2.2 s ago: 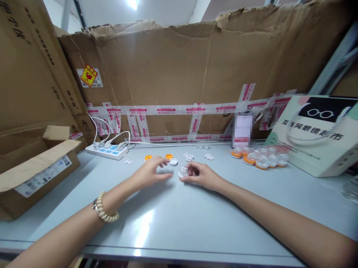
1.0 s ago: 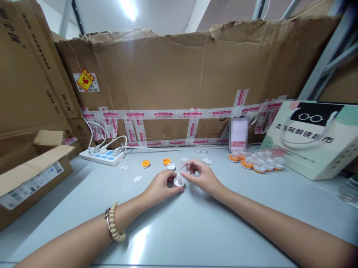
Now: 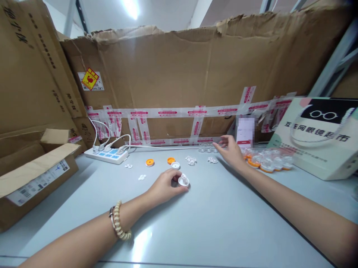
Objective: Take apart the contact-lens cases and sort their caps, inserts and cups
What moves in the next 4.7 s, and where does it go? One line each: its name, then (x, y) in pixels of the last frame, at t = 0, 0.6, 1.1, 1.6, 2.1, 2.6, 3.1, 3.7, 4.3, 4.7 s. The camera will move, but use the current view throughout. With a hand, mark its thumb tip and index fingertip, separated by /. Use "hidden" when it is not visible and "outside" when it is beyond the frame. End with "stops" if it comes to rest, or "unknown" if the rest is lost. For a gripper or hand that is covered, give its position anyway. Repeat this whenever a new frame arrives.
white lens holder insert: (184, 178) (184, 178) (184, 177) (183, 172) (192, 162) (189, 151) (187, 140) (190, 149) stops
left hand: (187, 189)/(184, 181) (187, 189)/(183, 186) (187, 188)/(184, 184) (188, 189)/(184, 184) (188, 178)/(189, 167) (190, 156)/(192, 150) (184, 144)/(192, 137) (185, 153)/(191, 149) (188, 149)/(192, 146) (186, 153)/(189, 148)
right hand: (212, 144)/(218, 139) (185, 180)/(180, 184) (187, 180)/(180, 182) (187, 175)/(179, 172) (194, 165)/(189, 156) (195, 152)/(193, 151) (189, 137)/(182, 136) (187, 147)/(186, 147) (190, 147)/(194, 146) (194, 146)/(196, 146)

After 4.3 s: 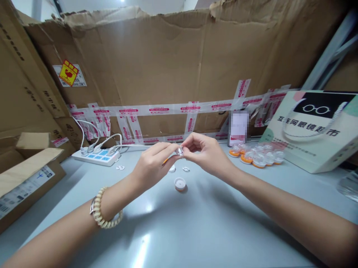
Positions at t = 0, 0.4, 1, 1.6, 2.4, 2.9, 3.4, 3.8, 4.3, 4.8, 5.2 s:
white lens holder insert: (179, 152) (178, 153) (173, 151) (174, 149) (176, 150) (179, 155) (180, 156) (174, 146) (176, 150) (179, 145) (212, 155)
small white lens basket: (182, 152) (184, 150) (188, 158) (186, 162) hidden hidden hidden hidden hidden hidden hidden
small white lens basket: hidden hidden hidden hidden hidden hidden (181, 157) (183, 148) (189, 152) (187, 158) (187, 158)
left hand: (177, 155)/(182, 151) (176, 158)/(179, 153) (174, 154)/(176, 150) (176, 153)/(180, 149) (175, 154)/(177, 151) (173, 159)/(179, 158) (175, 158)/(179, 158) (174, 151)/(175, 146) (176, 155)/(178, 149) (180, 158)/(180, 146) (181, 163)/(181, 155)
right hand: (181, 152)/(184, 150) (185, 149)/(187, 148) (186, 160)/(188, 159) (183, 158)/(187, 159) (177, 151)/(176, 152) (178, 153)/(173, 153) (177, 153)/(177, 156) (181, 152)/(183, 150) (186, 152)/(186, 152) (180, 146)/(182, 149) (211, 155)/(218, 159)

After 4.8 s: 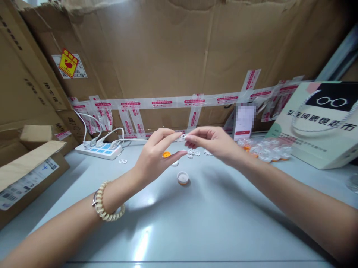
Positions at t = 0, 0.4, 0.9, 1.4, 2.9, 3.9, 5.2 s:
white lens holder insert: (183, 137) (216, 149) (214, 155) stops
round white cap liner: (182, 177) (182, 177) (182, 177) (181, 177) (162, 160) stops
left hand: (184, 151)/(185, 138) (185, 156)/(185, 148) (182, 187)/(180, 169) (187, 185)/(180, 178) (181, 190)/(183, 182) (180, 181)/(181, 183) (126, 170)/(128, 172)
right hand: (185, 138)/(186, 142) (216, 149)/(222, 153) (212, 151)/(222, 152) (182, 188)/(183, 179) (162, 161)/(162, 155) (182, 185)/(182, 179) (183, 185)/(181, 180)

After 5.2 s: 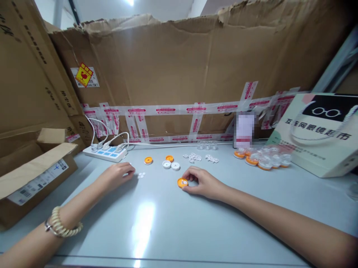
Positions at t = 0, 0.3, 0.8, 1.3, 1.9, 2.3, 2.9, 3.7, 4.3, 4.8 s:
left hand: (132, 171)/(134, 174) (134, 175)/(137, 178) (185, 183)/(186, 184) (183, 182)/(184, 184) (171, 162)/(170, 163) (139, 179)/(139, 182) (173, 186)/(174, 181) (182, 181)/(178, 184) (169, 167)/(166, 171) (120, 175)/(121, 178)

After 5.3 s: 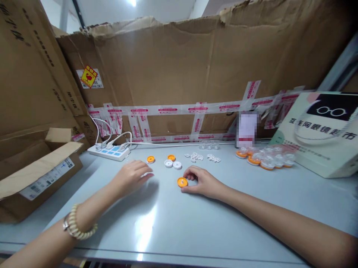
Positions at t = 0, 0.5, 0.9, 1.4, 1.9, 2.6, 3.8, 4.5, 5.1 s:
round orange cap: (182, 182) (184, 183) (162, 155) (147, 158) (143, 163) stops
small white gear wheel: (182, 182) (184, 182) (183, 183) (183, 183) (183, 183) (183, 183) (124, 158) (130, 162) (130, 161)
clear plastic cup: (242, 150) (242, 150) (242, 150) (242, 150) (242, 150) (242, 150) (197, 179) (191, 176) (188, 175)
round orange cap: (241, 155) (241, 155) (241, 155) (241, 155) (241, 155) (241, 155) (195, 187) (189, 184) (186, 183)
white lens holder insert: hidden hidden hidden hidden hidden hidden (196, 181) (190, 178) (188, 178)
left hand: (151, 174)/(151, 174) (182, 187)/(182, 181) (163, 159)/(161, 156) (153, 159)/(149, 155) (141, 159)/(143, 158) (174, 170)/(178, 168) (133, 160)/(133, 159) (131, 165)/(130, 163) (163, 178)/(167, 168)
right hand: (183, 190)/(185, 181) (185, 190)/(186, 180) (186, 194)/(186, 177) (186, 193)/(186, 178) (187, 192)/(187, 178) (197, 170)/(198, 167) (198, 188)/(200, 184) (190, 185)/(193, 181) (186, 188)/(194, 180)

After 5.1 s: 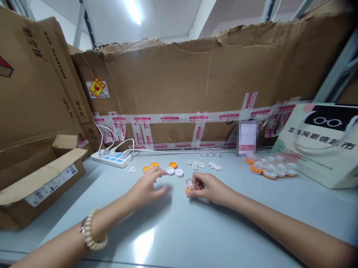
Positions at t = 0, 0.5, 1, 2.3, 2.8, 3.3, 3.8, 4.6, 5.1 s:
clear plastic cup: (190, 184) (188, 183) (188, 188) (204, 156) (227, 156) hidden hidden hidden hidden
round orange cap: (189, 191) (185, 189) (186, 194) (185, 197) (184, 200) (188, 202) (192, 215) (195, 249) (197, 250)
white lens holder insert: (190, 186) (187, 185) (187, 186) (186, 188) (185, 189) (187, 188) (191, 198) (194, 224) (195, 213)
left hand: (165, 186)/(169, 176) (191, 198)/(185, 189) (193, 202)/(186, 192) (190, 205)/(188, 197) (189, 203)/(189, 194) (191, 208)/(190, 186) (193, 216)/(194, 191) (201, 250)/(194, 227) (199, 246)/(194, 228)
right hand: (188, 196)/(196, 189) (183, 193)/(190, 189) (183, 194)/(192, 189) (202, 158)/(204, 156) (224, 157)/(227, 153) (223, 162)/(221, 156) (188, 203)/(191, 194) (195, 235)/(196, 231) (191, 220)/(193, 221)

